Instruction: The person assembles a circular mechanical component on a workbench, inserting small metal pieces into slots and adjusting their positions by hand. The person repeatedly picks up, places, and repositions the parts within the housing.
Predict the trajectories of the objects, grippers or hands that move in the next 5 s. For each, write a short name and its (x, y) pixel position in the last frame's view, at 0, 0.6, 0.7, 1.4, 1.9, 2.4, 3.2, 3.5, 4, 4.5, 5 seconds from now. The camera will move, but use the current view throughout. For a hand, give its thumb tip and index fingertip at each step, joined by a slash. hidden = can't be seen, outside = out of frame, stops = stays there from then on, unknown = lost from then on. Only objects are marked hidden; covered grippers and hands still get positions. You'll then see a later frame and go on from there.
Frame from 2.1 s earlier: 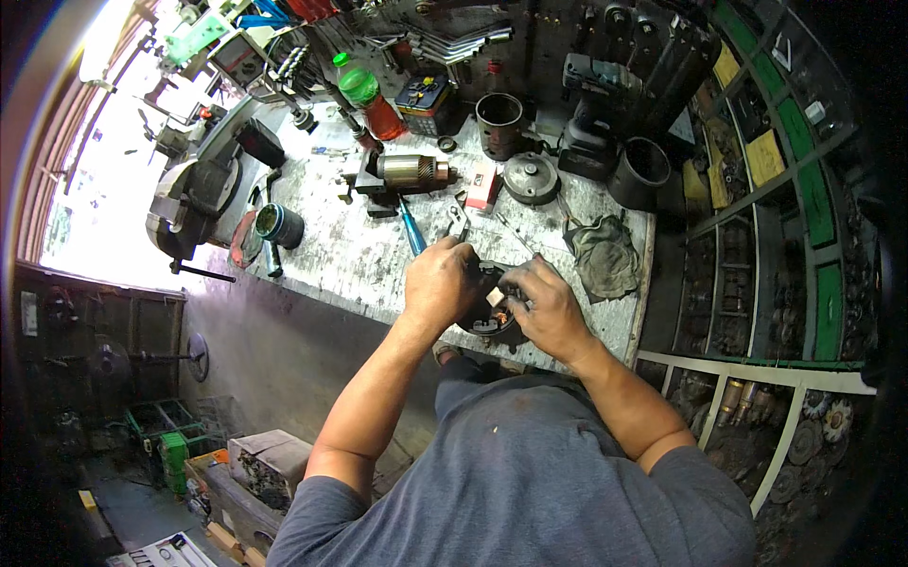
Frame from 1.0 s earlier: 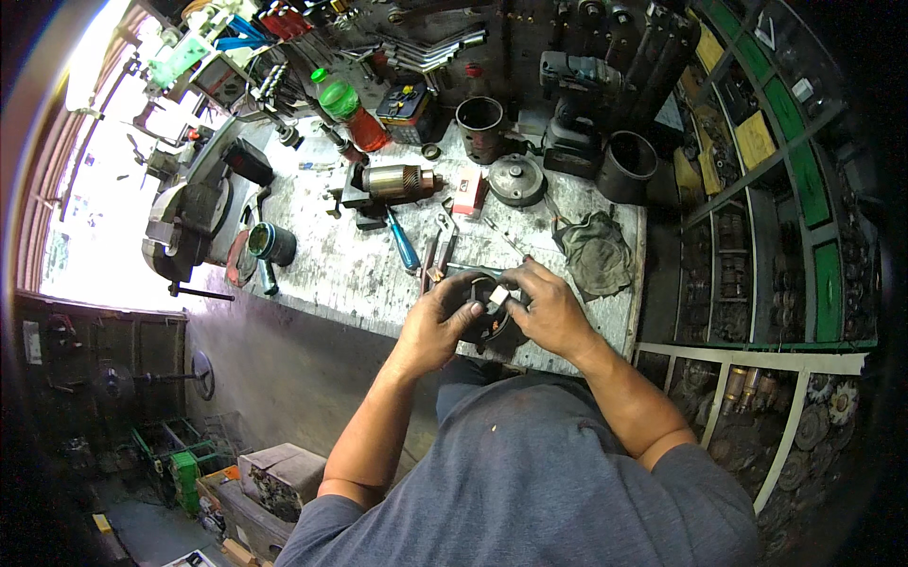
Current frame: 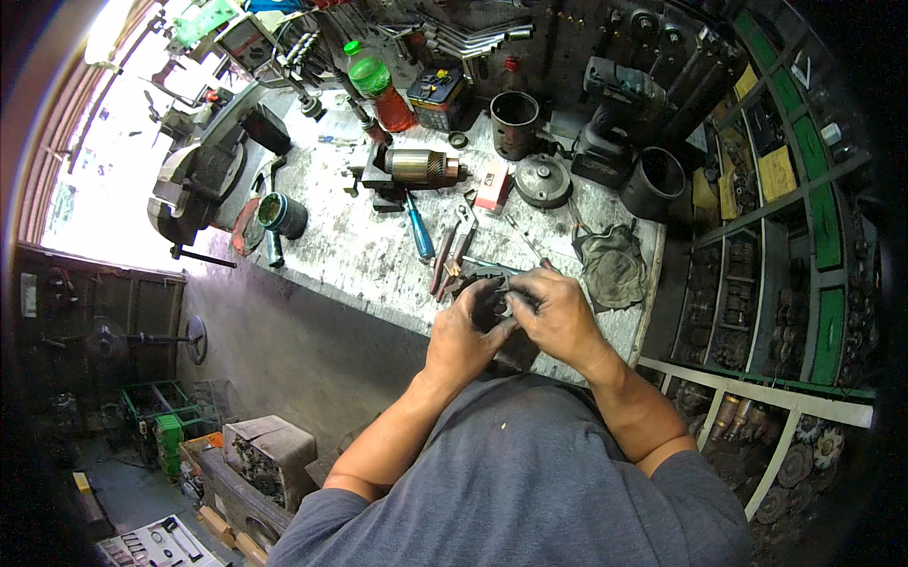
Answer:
left hand: (511, 315)/(492, 284) (453, 294)/(442, 277) (453, 294)/(444, 276) (472, 285)/(475, 269) stops

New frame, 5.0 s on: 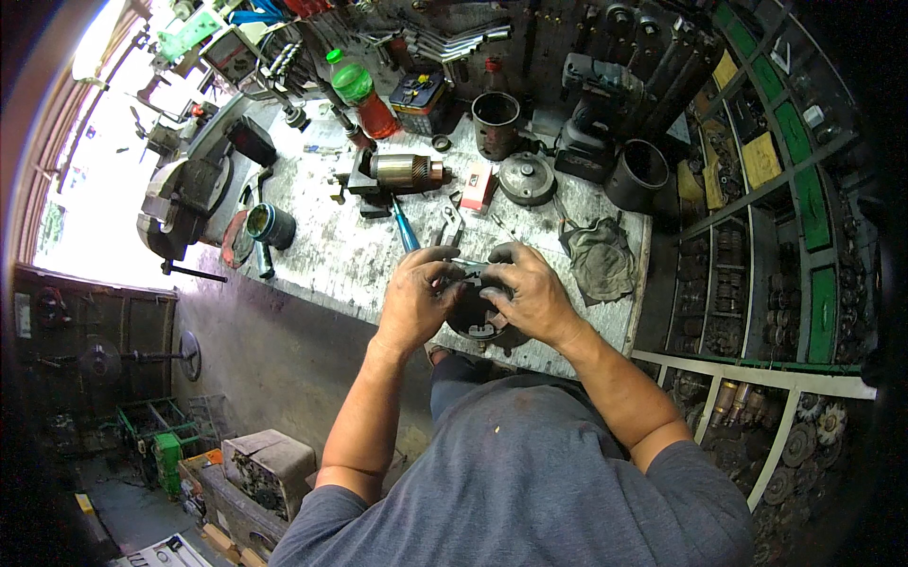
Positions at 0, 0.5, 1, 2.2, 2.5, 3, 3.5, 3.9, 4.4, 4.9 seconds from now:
dark circular brush holder plate: (475, 302) (481, 293) (586, 305) (531, 355) (538, 360) (528, 334) (526, 322) (544, 305) (551, 301) (564, 301)
left hand: (459, 287)/(457, 273) (463, 277)/(459, 273) (406, 311)/(399, 291) (422, 327)/(436, 304) (411, 332)/(428, 314) (405, 335)/(419, 317) (414, 338)/(429, 319) (417, 333)/(429, 313) (431, 334)/(431, 313) (419, 319)/(420, 300)
right hand: (489, 295)/(486, 273) (484, 286)/(484, 269) (576, 304)/(577, 298) (539, 349)/(540, 343) (553, 357)/(555, 346) (514, 333)/(530, 315) (510, 330)/(520, 310) (528, 308)/(530, 292) (544, 308)/(536, 295) (559, 295)/(558, 284)

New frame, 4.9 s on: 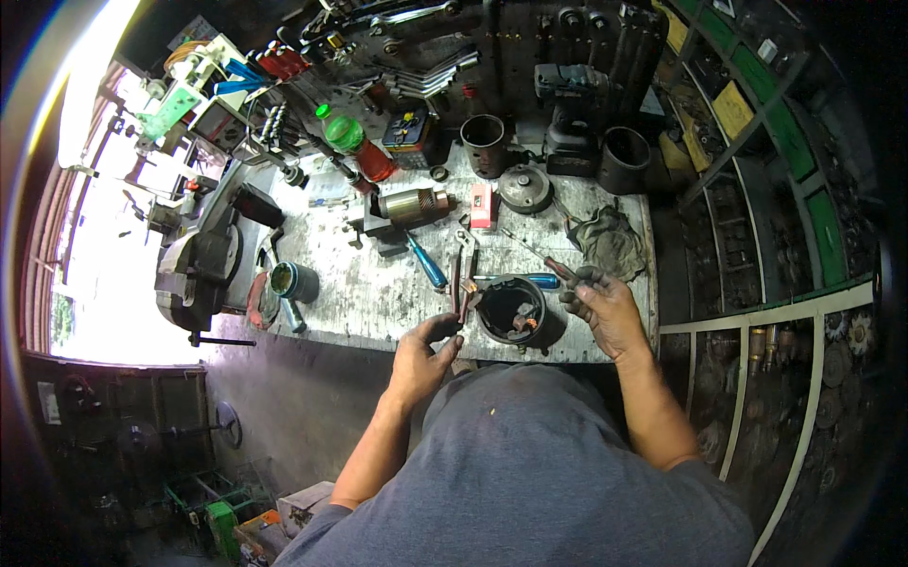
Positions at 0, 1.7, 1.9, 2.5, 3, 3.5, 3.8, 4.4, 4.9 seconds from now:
dark circular brush holder plate: (585, 291) (500, 345) (500, 337) (504, 325) (504, 320) (506, 311) (511, 306) stops
left hand: (457, 339)/(453, 321) (497, 348)/(493, 319) (495, 339)/(494, 317) (495, 321)/(499, 306) (494, 314)/(497, 304) (488, 305)/(484, 288) (501, 303)/(494, 276) (498, 312)/(484, 268) (499, 307)/(491, 289)
right hand: (579, 286)/(575, 277) (504, 342)/(502, 329) (507, 334)/(513, 320) (512, 330)/(511, 312) (509, 335)/(508, 308) (519, 326)/(520, 305) (521, 302)/(519, 281) (528, 286)/(529, 273) (521, 288)/(522, 276)

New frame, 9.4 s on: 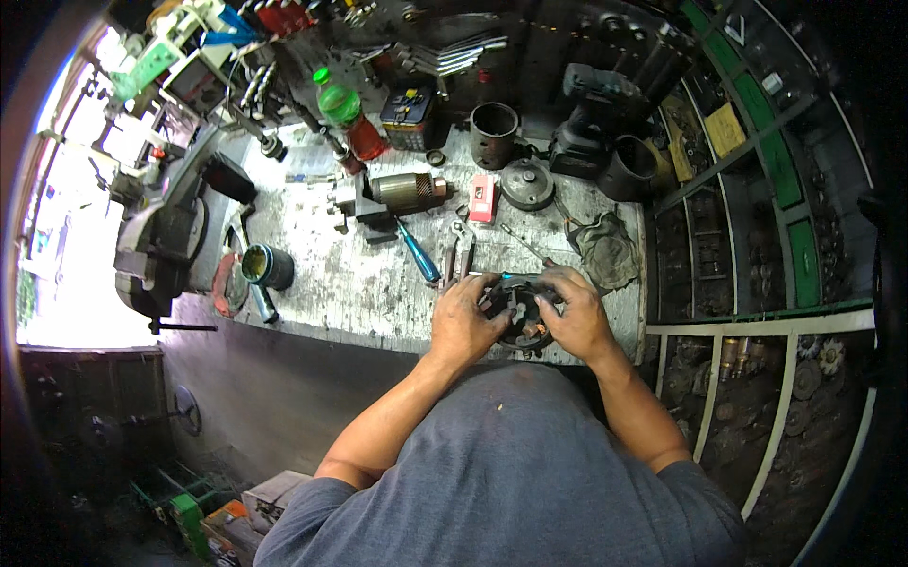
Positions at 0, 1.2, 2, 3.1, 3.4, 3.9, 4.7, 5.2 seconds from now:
small metal piece: hidden hidden hidden (427, 101) (424, 124) (483, 281) (448, 327) (515, 305)
left hand: (508, 314)/(496, 278) (511, 322)/(510, 270) (501, 310)/(496, 280) (366, 358)/(347, 342) (362, 347)/(345, 330) (483, 296)/(469, 261) (451, 338)/(438, 319) (483, 334)/(464, 283)
right hand: (539, 299)/(539, 282) (535, 323)/(530, 305) (557, 288)/(551, 267) (426, 106)/(434, 97) (430, 132)/(429, 119) (501, 297)/(488, 275) (467, 334)/(460, 317) (530, 326)/(524, 296)

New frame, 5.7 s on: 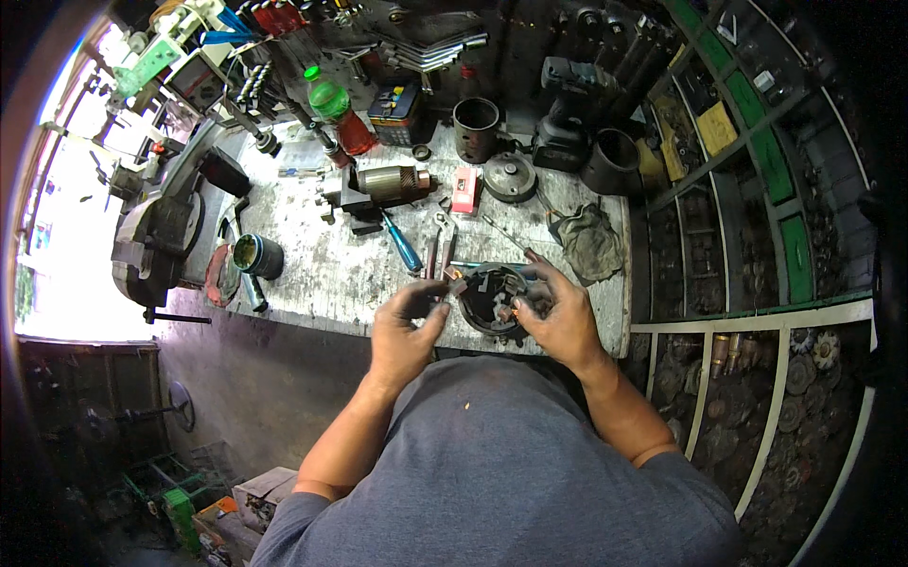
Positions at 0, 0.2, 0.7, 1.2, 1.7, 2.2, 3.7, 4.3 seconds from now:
dark circular brush holder plate: (494, 298) (494, 298) (494, 298) (494, 298) (494, 298) (490, 309) (507, 321) (500, 335)
small metal piece: (512, 288) (501, 301) (499, 314) (498, 318) (502, 297) (497, 297) hidden hidden
left hand: (445, 307)/(440, 284) (488, 315)/(482, 291) (485, 323)/(479, 314) (482, 323)/(474, 308) (451, 311)/(444, 299) (484, 328)/(482, 298) (500, 328)/(501, 304) (489, 320)/(492, 321)
right hand: (515, 304)/(523, 274) (509, 318)/(516, 288) (510, 332)/(510, 313) (510, 326)/(510, 310) (509, 300)/(513, 288) (503, 296)/(508, 293) (523, 331)/(532, 309) (520, 336)/(513, 313)

